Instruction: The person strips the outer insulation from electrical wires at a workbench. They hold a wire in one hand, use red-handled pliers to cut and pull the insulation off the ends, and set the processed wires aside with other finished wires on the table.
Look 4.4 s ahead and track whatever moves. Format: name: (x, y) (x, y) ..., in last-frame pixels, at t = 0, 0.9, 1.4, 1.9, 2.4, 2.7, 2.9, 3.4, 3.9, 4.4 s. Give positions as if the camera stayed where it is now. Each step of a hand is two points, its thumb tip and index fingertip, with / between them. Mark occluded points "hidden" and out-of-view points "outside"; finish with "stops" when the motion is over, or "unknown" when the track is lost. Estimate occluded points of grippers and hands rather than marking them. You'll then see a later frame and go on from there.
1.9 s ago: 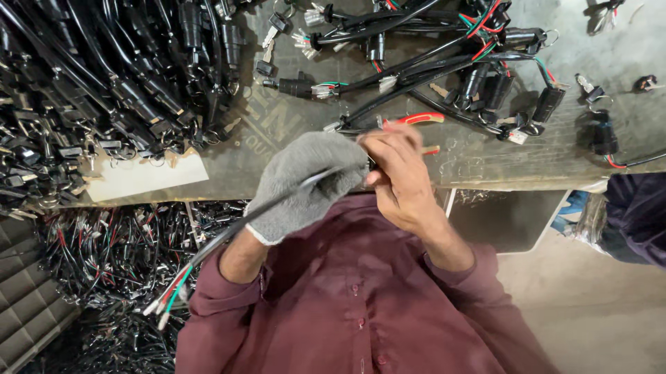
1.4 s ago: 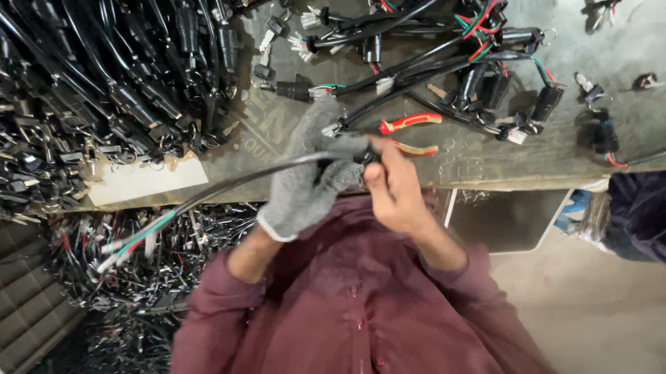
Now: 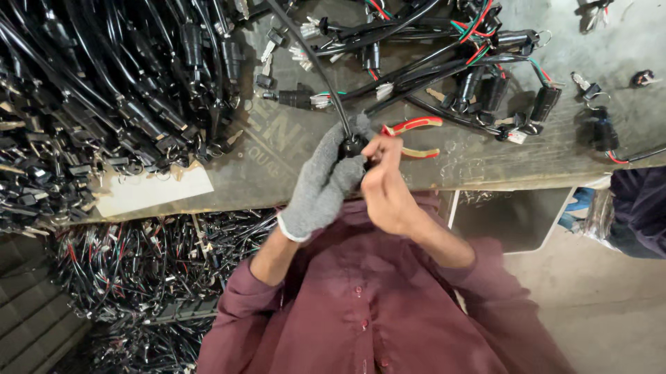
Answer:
red-handled pliers: (401, 138) (382, 173) (379, 173) (390, 188) (379, 180) (377, 171) (368, 141) (385, 143) stops
black key switch cable: (335, 99) (394, 137) (385, 122) (431, 151) (430, 147) (428, 138) (330, 132) hidden hidden hidden
bundle of key switch cables: (458, 57) (458, 57) (458, 57) (458, 57) (458, 57) (458, 57) (458, 57) (446, 51) (436, 52) (436, 47)
left hand: (353, 165)/(346, 126) (355, 219)/(360, 189) (362, 213)/(340, 153) (357, 200)/(336, 155) (365, 214)/(355, 154) (364, 198)/(353, 153) (322, 167)/(296, 131) (323, 141)/(291, 96) (361, 168)/(352, 126) (375, 153)/(372, 113)
right hand: (365, 168)/(371, 141) (376, 173)/(375, 161) (368, 183)/(371, 156) (382, 186)/(394, 165) (361, 180)/(376, 168) (364, 170)/(371, 155) (352, 163)/(376, 128) (457, 41)/(456, 31) (439, 77)/(452, 60) (439, 74)/(405, 12)

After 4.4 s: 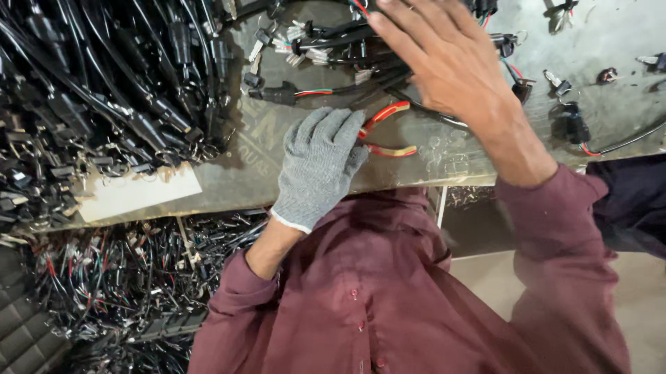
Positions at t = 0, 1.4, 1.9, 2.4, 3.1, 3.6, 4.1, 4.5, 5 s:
bundle of key switch cables: (416, 47) hidden (513, 47) (584, 97) (567, 125) (547, 119) (510, 109) (511, 86) (514, 88)
black key switch cable: (331, 91) (320, 65) (458, 61) hidden hidden hidden hidden hidden hidden
black key switch cable: (406, 101) (406, 101) (398, 96) (393, 93) (337, 22) (218, 20) (487, 97) hidden hidden
left hand: (362, 153)/(358, 113) (312, 89)/(311, 63) (480, 108)/(493, 52) (358, 83)/(361, 76) (260, 33)/(258, 12) (228, 58)/(220, 37) (446, 121)/(440, 104) (438, 110)/(435, 83) (424, 127)/(443, 80)

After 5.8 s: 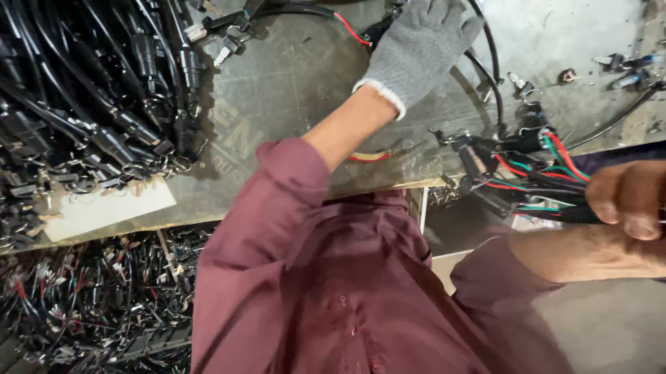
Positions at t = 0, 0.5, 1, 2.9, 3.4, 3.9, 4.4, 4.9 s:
bundle of key switch cables: (557, 189) (545, 192) (532, 138) (504, 119) (518, 59) (545, 88) (516, 69) (447, 38)
large pile of black cables: (92, 104) (92, 104) (92, 104) (92, 104) (92, 104) (92, 104) (92, 104) (41, 111)
black key switch cable: (312, 9) (312, 9) (312, 9) (296, 15) (429, 20) hidden hidden hidden
right hand: outside outside/(663, 229) (645, 127)/(635, 137) (614, 93)/(607, 86) (501, 8)/(513, 7) (628, 37)/(628, 39) (564, 26)/(565, 21) outside

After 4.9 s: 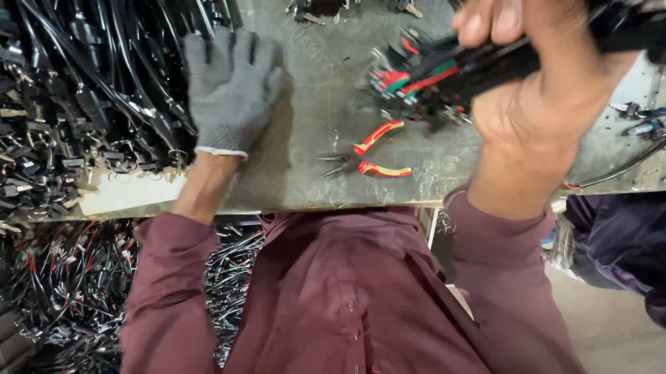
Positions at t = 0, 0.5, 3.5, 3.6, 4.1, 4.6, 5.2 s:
bundle of key switch cables: (479, 68) (373, 60) (389, 72) stops
large pile of black cables: (104, 93) (63, 103) (163, 102) stops
black key switch cable: hidden hidden (331, 161) (347, 149) (334, 246) (305, 193) (411, 220)
left hand: (271, 72)/(253, 46) (182, 67)/(152, 28) (326, 202)/(332, 189) (345, 213)/(350, 190) (338, 204)/(333, 196) (303, 205)/(308, 206) (364, 237)/(371, 222)
right hand: outside/(540, 10) (435, 7)/(439, 8) unknown

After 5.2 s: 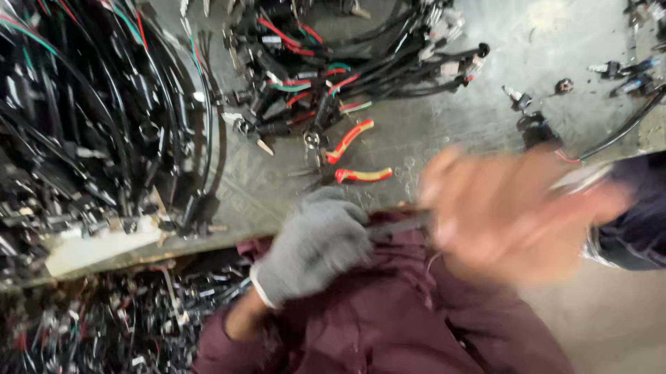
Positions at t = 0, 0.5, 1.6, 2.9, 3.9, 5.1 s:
red-handled pliers: (343, 163) (343, 163) (343, 163) (339, 160) (372, 196) (365, 205)
black key switch cable: (401, 223) (316, 205) (285, 200) (293, 137) (370, 153) (368, 153)
left hand: (357, 252)/(362, 234) (347, 199)/(339, 179) (351, 211)/(347, 186) (322, 199)/(327, 175) (349, 243)/(320, 181) (356, 240)/(339, 184)
right hand: (597, 178)/(508, 208) (367, 203)/(358, 177) (363, 203)/(350, 188) (343, 192)/(353, 146) (346, 189)/(368, 176) (357, 209)/(363, 191)

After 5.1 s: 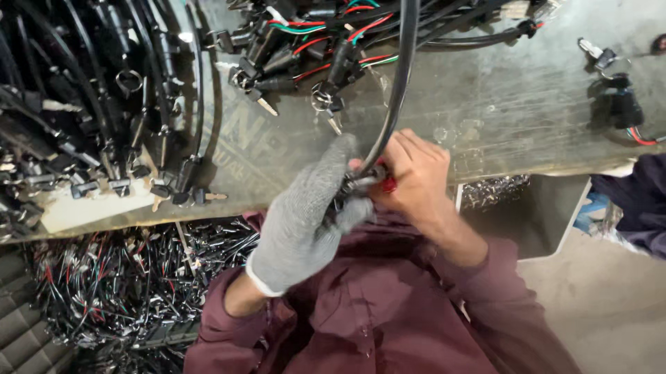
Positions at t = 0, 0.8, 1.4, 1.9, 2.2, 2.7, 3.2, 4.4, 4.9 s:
red-handled pliers: (381, 179) (408, 113) stops
black key switch cable: (390, 119) (166, 80) hidden hidden hidden hidden hidden hidden hidden
black key switch cable: hidden hidden (391, 122) (332, 262) (298, 206) (432, 260) (332, 158) (315, 136) (292, 147)
left hand: (367, 218)/(353, 156) (222, 104)/(158, 48) (357, 175)/(362, 140) (327, 173)/(348, 153) (270, 192)/(312, 191) (442, 290)/(439, 247) (328, 175)/(344, 168) (340, 194)/(325, 154) (359, 202)/(360, 159)
right hand: (371, 179)/(380, 160) (371, 25)/(359, 3) (442, 71)/(456, 35) (334, 259)/(316, 255) (335, 203)/(340, 180) (648, 264)/(513, 273) (372, 154)/(343, 114) (366, 183)/(357, 164) (360, 187)/(342, 173)

